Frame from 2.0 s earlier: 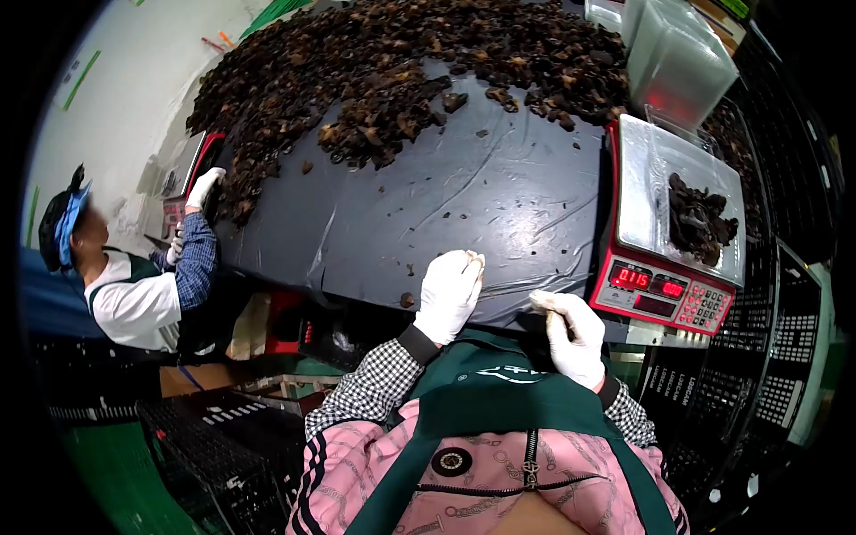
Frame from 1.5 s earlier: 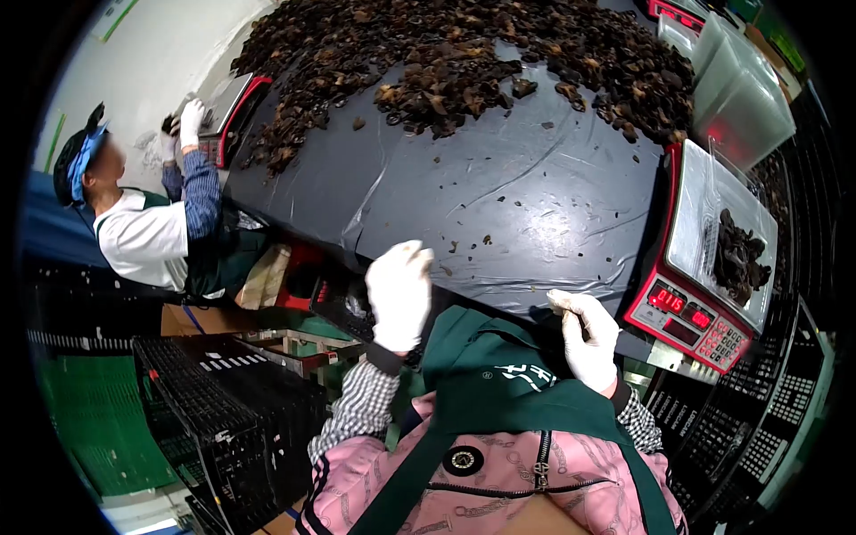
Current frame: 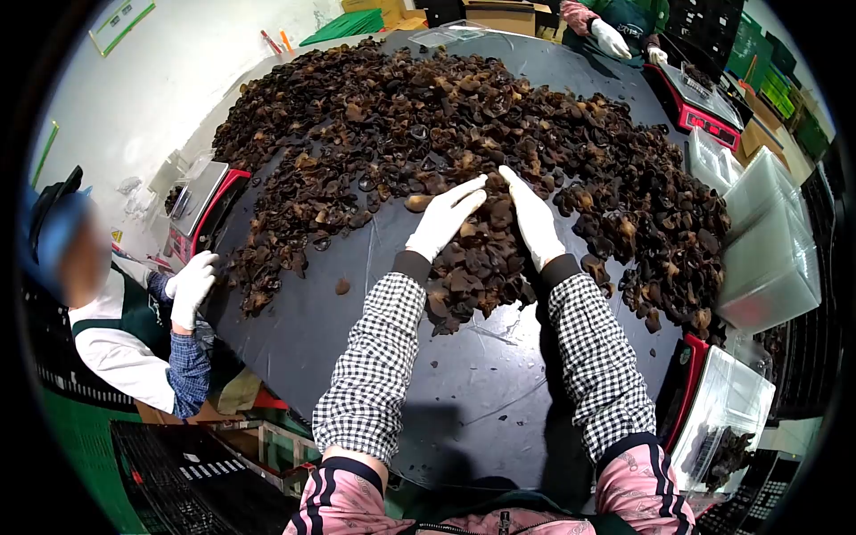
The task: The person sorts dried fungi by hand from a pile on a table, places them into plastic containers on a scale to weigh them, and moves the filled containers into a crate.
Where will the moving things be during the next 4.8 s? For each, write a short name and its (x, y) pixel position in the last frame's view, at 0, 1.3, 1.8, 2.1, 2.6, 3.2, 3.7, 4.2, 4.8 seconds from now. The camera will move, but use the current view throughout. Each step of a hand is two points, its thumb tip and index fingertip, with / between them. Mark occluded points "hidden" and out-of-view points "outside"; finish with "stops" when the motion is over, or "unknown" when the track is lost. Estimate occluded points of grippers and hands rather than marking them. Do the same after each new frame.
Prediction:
small heap of dried fungi: (479, 254) (495, 331) (491, 304) stops
left hand: (480, 196)/(482, 181) (566, 380)/(583, 368) (508, 437)/(523, 419) (378, 500)/(382, 485) (481, 431)/(489, 405) (475, 444)/(470, 435) (406, 469)/(405, 457) (504, 454)/(515, 440) (418, 511)/(418, 499)
right hand: (512, 186)/(504, 170) (578, 465)/(601, 434) (575, 468)/(590, 452) (561, 418)/(568, 391) (581, 485)/(588, 483) (557, 484)/(570, 471) (559, 486)/(572, 473) (551, 498)/(569, 484) (531, 485)/(541, 473)

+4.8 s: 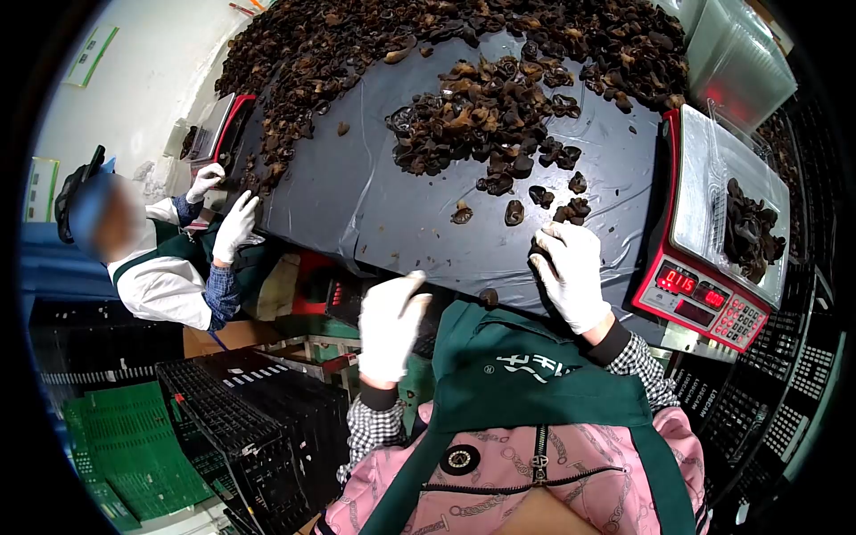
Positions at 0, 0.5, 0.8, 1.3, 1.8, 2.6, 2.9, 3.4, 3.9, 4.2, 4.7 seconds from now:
handful of dried fungi: hidden hidden hidden (567, 182) (578, 205) (570, 223) (548, 215) (585, 230) (580, 217) (585, 230) (571, 176)
left hand: (422, 299)/(419, 278) (428, 295)/(427, 283) (469, 217)/(471, 193) (575, 236)/(581, 199) (583, 212)/(594, 186) (566, 176)/(584, 162) (527, 226)/(529, 173) (577, 272)/(599, 196) (582, 237)/(591, 214) (578, 252)/(596, 225) (581, 181)/(582, 171)
right hand: (537, 260)/(540, 234) (608, 259)/(587, 255) (595, 263)/(593, 267) (594, 269)/(587, 259) (599, 273)/(591, 260) (608, 225)/(611, 180) (582, 216)/(574, 174) (611, 232)/(626, 195) (620, 261)/(635, 222) (617, 270)/(625, 232) (791, 270)/(808, 236)

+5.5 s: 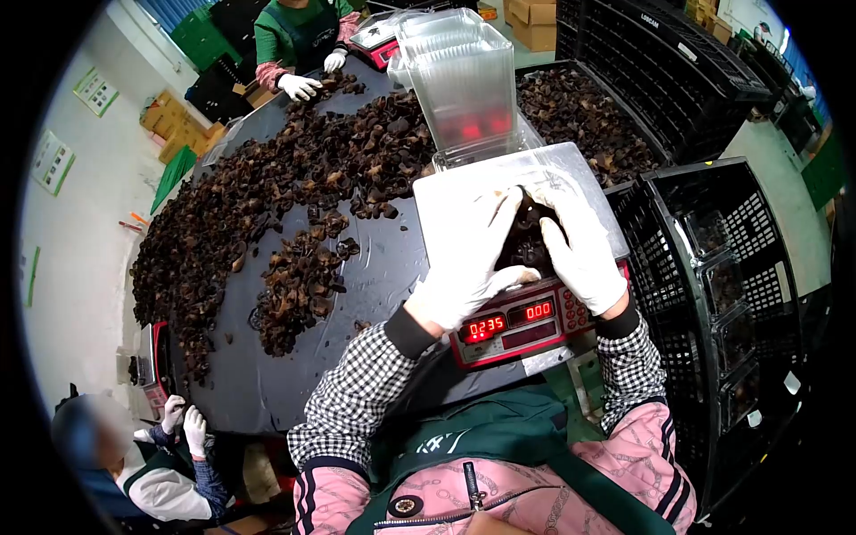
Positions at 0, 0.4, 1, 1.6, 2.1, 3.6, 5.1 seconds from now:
clear plastic clamshell container: (519, 217) (519, 217) (519, 217) (519, 217) (519, 217) (521, 227) (610, 209)
handful of dried fungi: (524, 230) (533, 226) (520, 236) (520, 236) (520, 236) (520, 236) (621, 232)
left hand: (533, 272)/(520, 191) (520, 242)/(527, 201) (480, 237)/(489, 200) (489, 238)/(492, 217) (568, 361)/(583, 337) (441, 149)/(417, 121) (536, 309)/(521, 244)
right hand: (550, 221)/(541, 193) (555, 219)/(546, 207) (637, 197)/(614, 180) (509, 181)/(515, 182) (597, 314)/(560, 318) (596, 250)/(594, 249) (658, 299)/(648, 330)

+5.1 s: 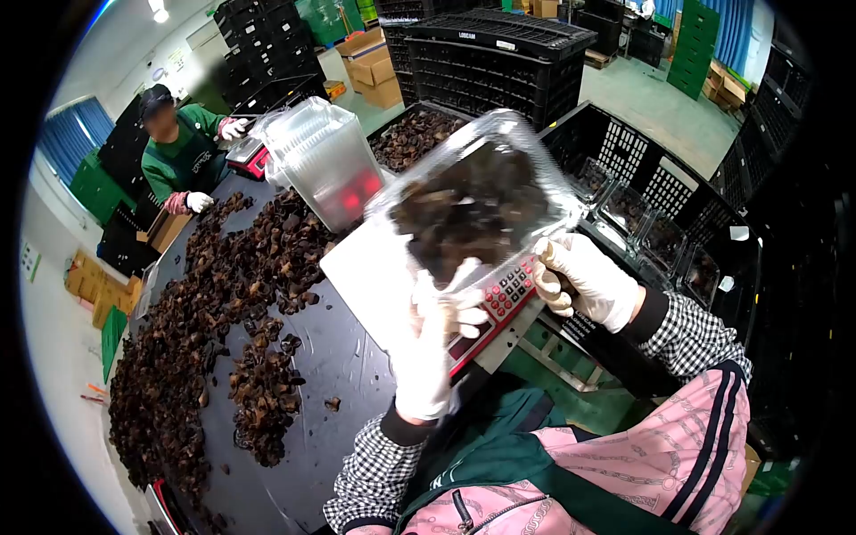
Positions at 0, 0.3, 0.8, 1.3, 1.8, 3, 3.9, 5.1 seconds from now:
clear plastic clamshell container: (473, 203) (583, 130) (588, 176) hidden hidden hidden hidden hidden
handful of dried fungi: (471, 210) (586, 128) hidden hidden hidden hidden hidden hidden
left hand: (442, 300)/(412, 263) (417, 308)/(406, 275) (314, 376)/(317, 364) (382, 396)/(389, 380) (318, 417)/(309, 401) (358, 333)/(345, 322) (309, 378)/(291, 362) (317, 357)/(316, 334)
right hand: (531, 239)/(542, 267) (619, 127)/(630, 152) (603, 172)/(607, 185) (444, 86)/(435, 78) (323, 144)/(320, 140) (442, 309)/(432, 290) (358, 378)/(360, 371) (384, 420)/(378, 423)

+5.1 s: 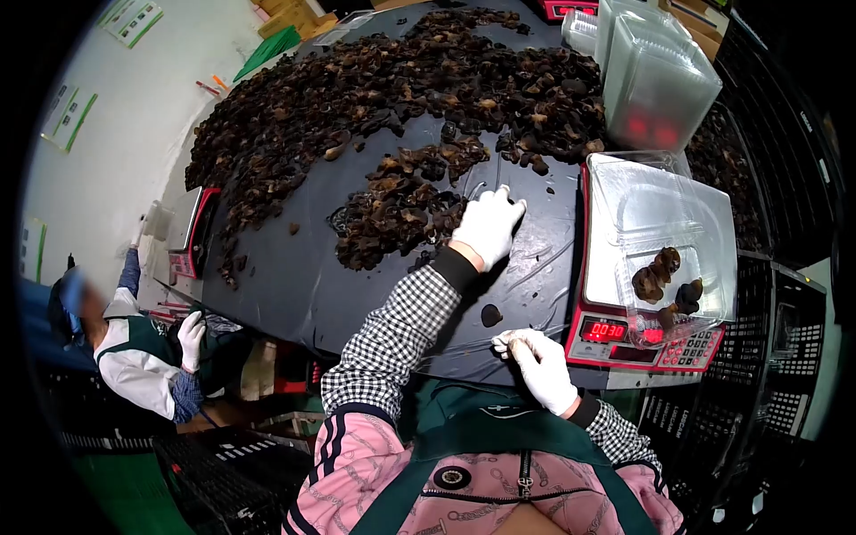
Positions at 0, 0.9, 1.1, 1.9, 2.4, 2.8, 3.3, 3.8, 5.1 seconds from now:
handful of dried fungi: hidden (462, 238) (453, 260) (475, 264) (475, 264) (475, 264) (482, 267) (494, 264) (654, 285)
left hand: (501, 222)/(520, 203) (478, 224)/(468, 198) (514, 269)/(513, 235) (442, 214)/(454, 198) (465, 340)/(471, 305) (481, 323)/(466, 257) (506, 288)/(487, 221) (522, 278)/(518, 244) (509, 203)/(498, 196)
right hand: (512, 344)/(502, 339) (530, 311)/(519, 323) (529, 320)/(518, 334) (524, 356)/(512, 312) (512, 353)/(497, 336) (517, 351)/(505, 348) (515, 351)/(502, 349) (518, 350)/(503, 351) (710, 293)/(719, 280)

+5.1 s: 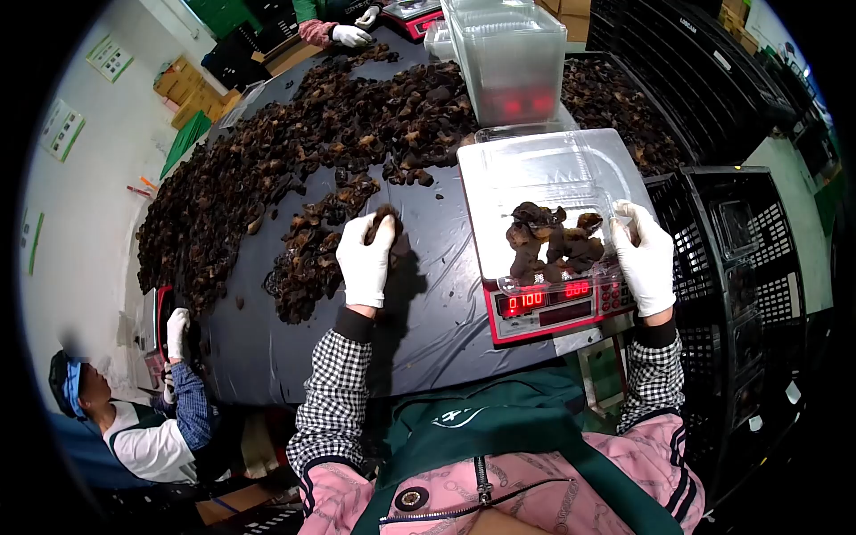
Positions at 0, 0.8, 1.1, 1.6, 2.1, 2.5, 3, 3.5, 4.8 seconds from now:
handful of dried fungi: (551, 241) (558, 218) (561, 231) stops
left hand: (389, 220)/(381, 218) (563, 269)/(570, 228) (398, 308)/(374, 271) (374, 298)/(362, 278) (359, 290)/(352, 283) (556, 254)/(567, 226) (511, 250)/(523, 222) (348, 272)/(329, 256) (462, 235)/(455, 203)
right hand: (614, 225)/(619, 208) (621, 217)/(622, 201) (616, 253)/(611, 225) (471, 356)/(458, 338) (509, 353)/(499, 334) (566, 327)/(558, 302) (611, 273)/(618, 238) (620, 295)/(621, 276) (469, 372)/(463, 366)

